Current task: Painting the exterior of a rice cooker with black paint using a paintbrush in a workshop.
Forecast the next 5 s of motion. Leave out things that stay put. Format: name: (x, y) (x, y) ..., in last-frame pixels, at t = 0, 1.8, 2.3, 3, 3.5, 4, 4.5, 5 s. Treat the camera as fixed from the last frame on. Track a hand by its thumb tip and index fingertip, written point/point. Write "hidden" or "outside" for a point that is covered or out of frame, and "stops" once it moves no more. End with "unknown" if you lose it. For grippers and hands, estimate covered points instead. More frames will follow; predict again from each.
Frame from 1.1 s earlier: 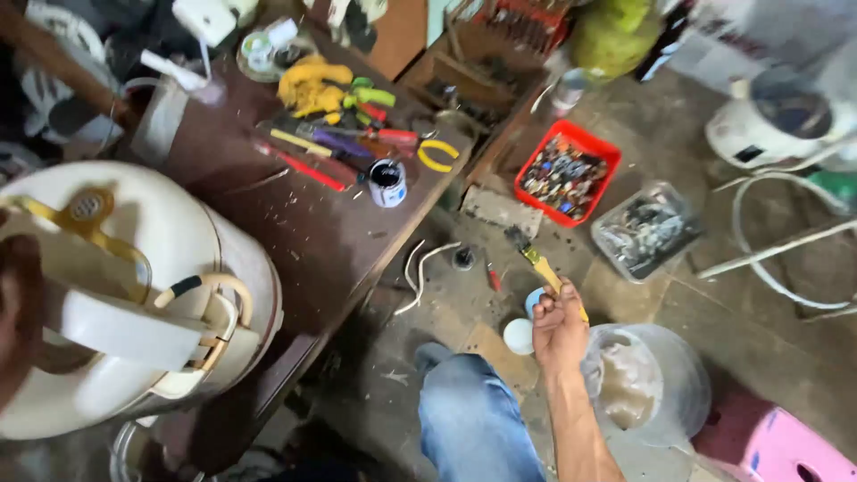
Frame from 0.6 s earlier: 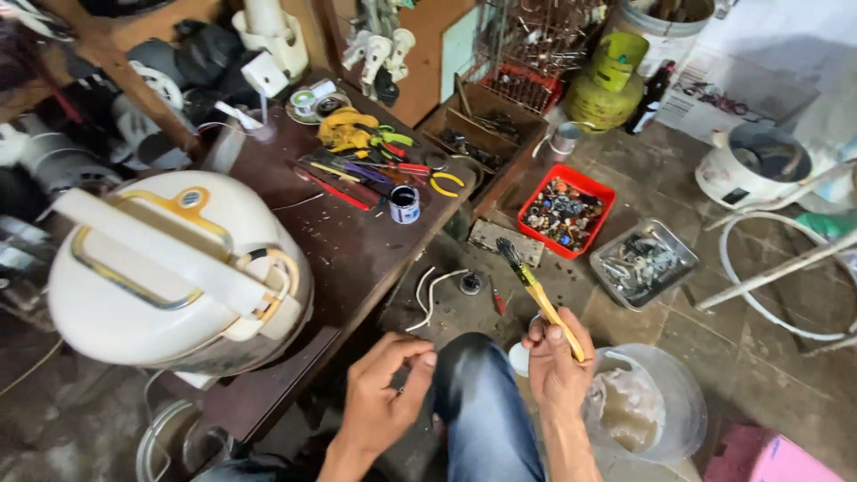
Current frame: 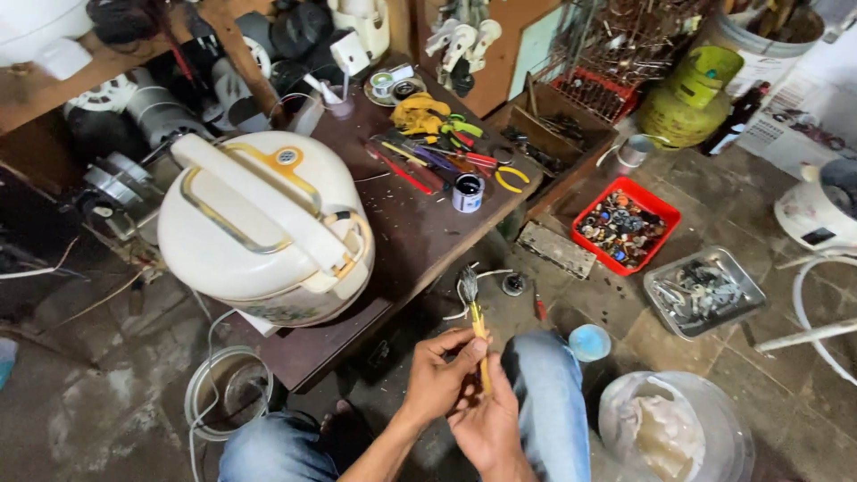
wooden-handled paintbrush: (478, 329) hidden (409, 282) (464, 306) (454, 312) (469, 317) (472, 319) (474, 323)
green-handled scissors: (447, 127) (436, 105) (469, 69) (499, 316) (537, 316) (507, 309) (507, 293) (514, 283)
right hand: (495, 356)/(478, 365) (465, 111)/(465, 107) (519, 123)/(522, 152) (491, 357)/(486, 338) (521, 349)/(524, 323) (505, 350)/(516, 315) (508, 329)/(513, 297) (514, 317)/(520, 285)

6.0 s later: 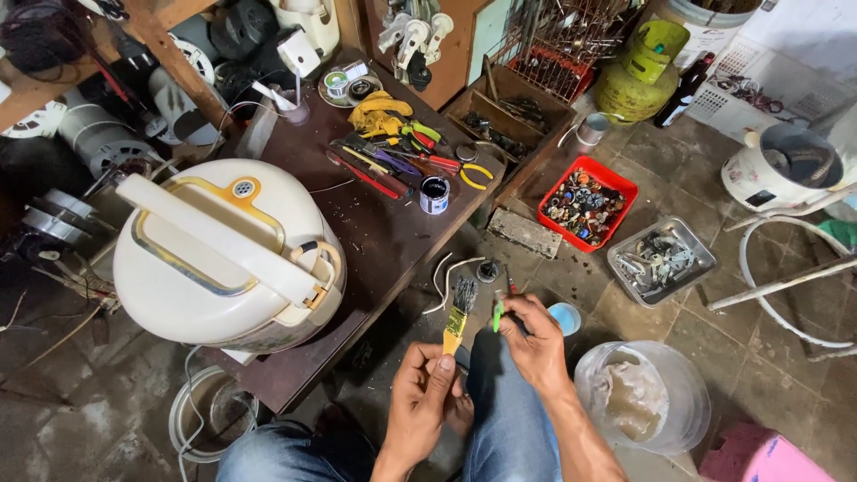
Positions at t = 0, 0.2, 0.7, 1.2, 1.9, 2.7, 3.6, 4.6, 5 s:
wooden-handled paintbrush: (451, 340) (445, 339) (429, 338) (408, 339) (401, 331) (505, 262) (494, 281) (508, 276) (502, 196)
green-handled scissors: (498, 308) (543, 293) (460, 292) (432, 265) (398, 237) stops
white floral rice cooker: (229, 257) (229, 257) (229, 257) (229, 257) (229, 257) (229, 257) (223, 294) (238, 318) (233, 321)
left hand: (449, 360)/(453, 363) (446, 358)/(446, 361) (428, 357)/(431, 355) (411, 356)/(406, 342) (417, 341)/(408, 330) (229, 255)/(197, 256) (151, 267)/(122, 263) (111, 344)/(100, 294) (118, 334)/(84, 299)
right hand: (498, 319)/(499, 304) (520, 310)/(535, 283) (466, 321)/(468, 312) (442, 285)/(457, 296) (424, 270)/(419, 282) (505, 302)/(521, 288) (494, 313)/(504, 293) (524, 290)/(523, 281) (522, 191)/(514, 190)

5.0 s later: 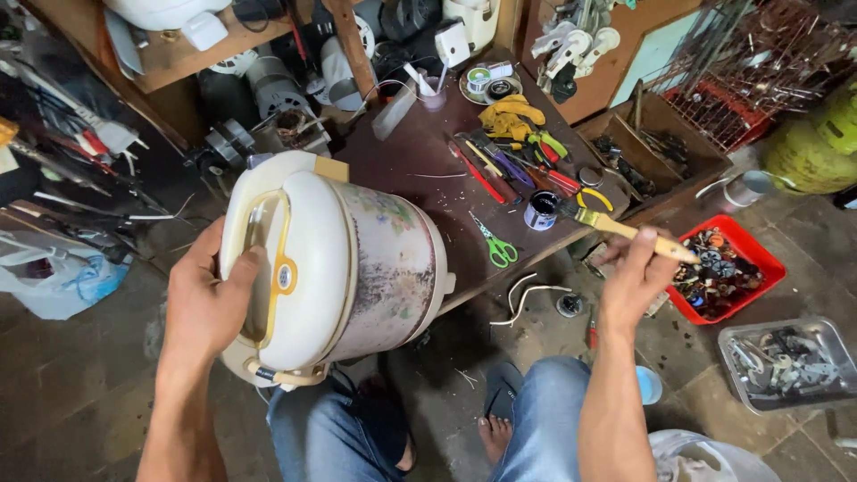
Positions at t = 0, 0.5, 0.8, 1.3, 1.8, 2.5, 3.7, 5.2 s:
wooden-handled paintbrush: (624, 230) (589, 179) (571, 178) (571, 176) (564, 175) stops
left hand: (255, 248)/(240, 211) (239, 259)/(234, 220) (242, 258)/(233, 216) stops
right hand: (649, 232)/(639, 228) (593, 167)/(594, 174) (567, 171)/(571, 173) (573, 170)/(575, 170) (559, 175)/(562, 177) (568, 179)/(571, 176) (570, 178)/(574, 177) (560, 178)/(564, 178)

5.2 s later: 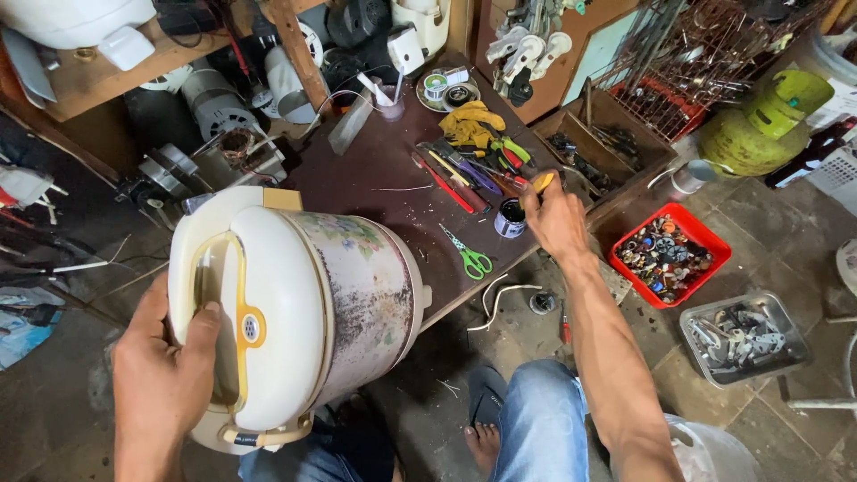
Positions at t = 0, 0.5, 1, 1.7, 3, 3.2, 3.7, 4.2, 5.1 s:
wooden-handled paintbrush: (534, 189) (530, 191) (534, 193) (556, 182) (549, 192) (554, 194) (556, 199) (562, 202) (572, 210)
right hand: (530, 190)/(534, 189) (524, 194)/(527, 188) (527, 192)/(533, 189) (559, 171)/(561, 175) (547, 189)/(547, 185) (556, 186)/(554, 194) (561, 195)/(561, 192) (568, 197)/(564, 198) (586, 202)/(587, 204)

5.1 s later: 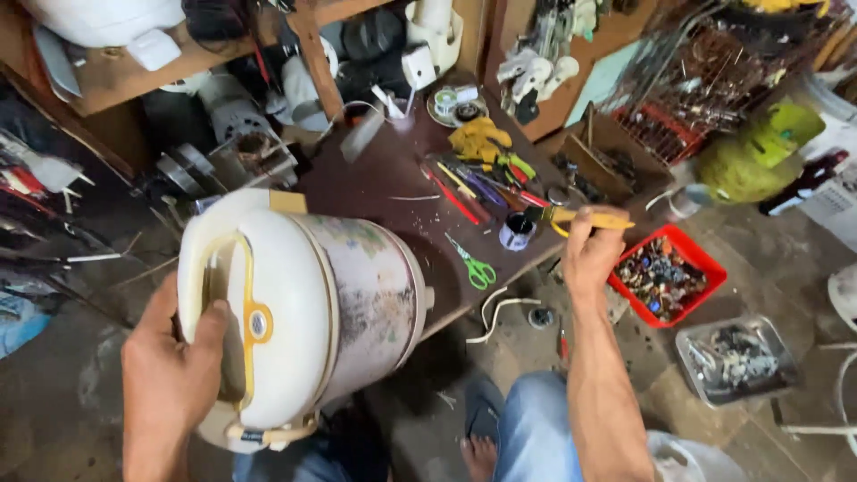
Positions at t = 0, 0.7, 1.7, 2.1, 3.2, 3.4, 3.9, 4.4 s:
wooden-handled paintbrush: (576, 218) (593, 218) (384, 278) (407, 216) (381, 270) (384, 257) (388, 237) (397, 209)
white floral rice cooker: (301, 315) (293, 301) (277, 310) stops
left hand: (210, 311)/(198, 268) (210, 286)/(200, 239) (198, 295)/(184, 239) stops
right hand: (590, 211)/(590, 214) (628, 218)/(611, 220) (405, 249)/(397, 243) (433, 194)/(421, 190) (401, 251)/(394, 244) (404, 238)/(399, 231) (410, 214)/(405, 209) (424, 185)/(419, 183)

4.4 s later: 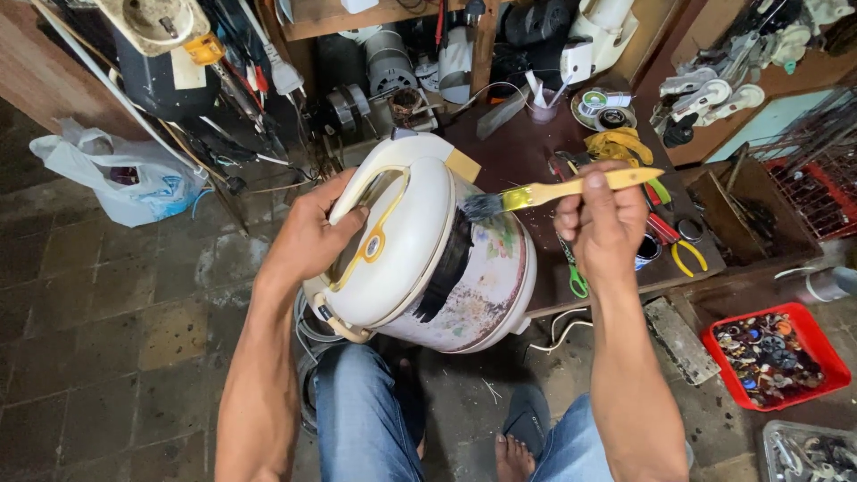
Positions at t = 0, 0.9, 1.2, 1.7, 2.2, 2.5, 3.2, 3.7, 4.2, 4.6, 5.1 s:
wooden-handled paintbrush: (558, 190) (503, 334) (512, 324) (527, 312) (538, 298) (547, 292) (562, 274) (574, 281) (568, 262) (592, 300) (485, 385)
left hand: (370, 212)/(373, 164) (365, 211)/(386, 180) (376, 212)/(376, 162) (377, 212)/(374, 161) (379, 214)/(373, 162) (377, 214)/(374, 161) (381, 215)/(376, 162) (380, 214)/(377, 163) (381, 213)/(380, 159) (378, 211)/(378, 162) (368, 211)/(389, 189)
right hand: (597, 174)/(589, 172) (518, 342)/(524, 330) (534, 327)/(535, 318) (552, 312)/(552, 306) (564, 299)/(567, 291) (573, 292)/(578, 285) (594, 272)/(594, 263) (613, 279)/(607, 272) (602, 254)/(594, 250) (630, 300)/(617, 298) (493, 401)/(504, 386)

